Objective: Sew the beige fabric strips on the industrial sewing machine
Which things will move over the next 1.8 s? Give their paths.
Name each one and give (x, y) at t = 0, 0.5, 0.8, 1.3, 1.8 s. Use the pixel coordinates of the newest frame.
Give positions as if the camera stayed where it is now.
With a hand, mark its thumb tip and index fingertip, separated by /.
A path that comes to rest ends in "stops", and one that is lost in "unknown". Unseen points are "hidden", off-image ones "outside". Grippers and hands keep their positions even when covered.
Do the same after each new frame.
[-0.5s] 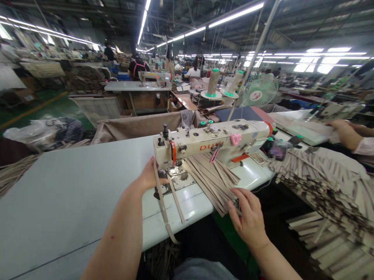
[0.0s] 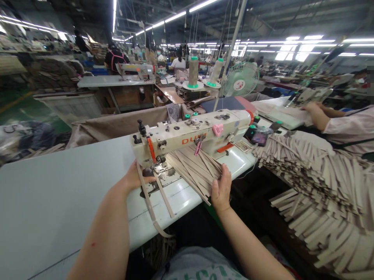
pile of beige fabric strips: (198, 172) (196, 165) (200, 163) stops
right hand: (215, 179)/(222, 164) (193, 199)/(188, 180) (189, 183)/(181, 173) (189, 176)/(177, 169) (191, 175)/(196, 168)

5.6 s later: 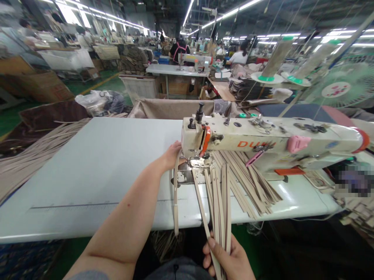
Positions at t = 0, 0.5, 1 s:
small bunch of beige fabric strips: (218, 218) (209, 216) (208, 213)
right hand: (207, 234)/(208, 238) (198, 232)/(204, 235) (195, 221)/(200, 227)

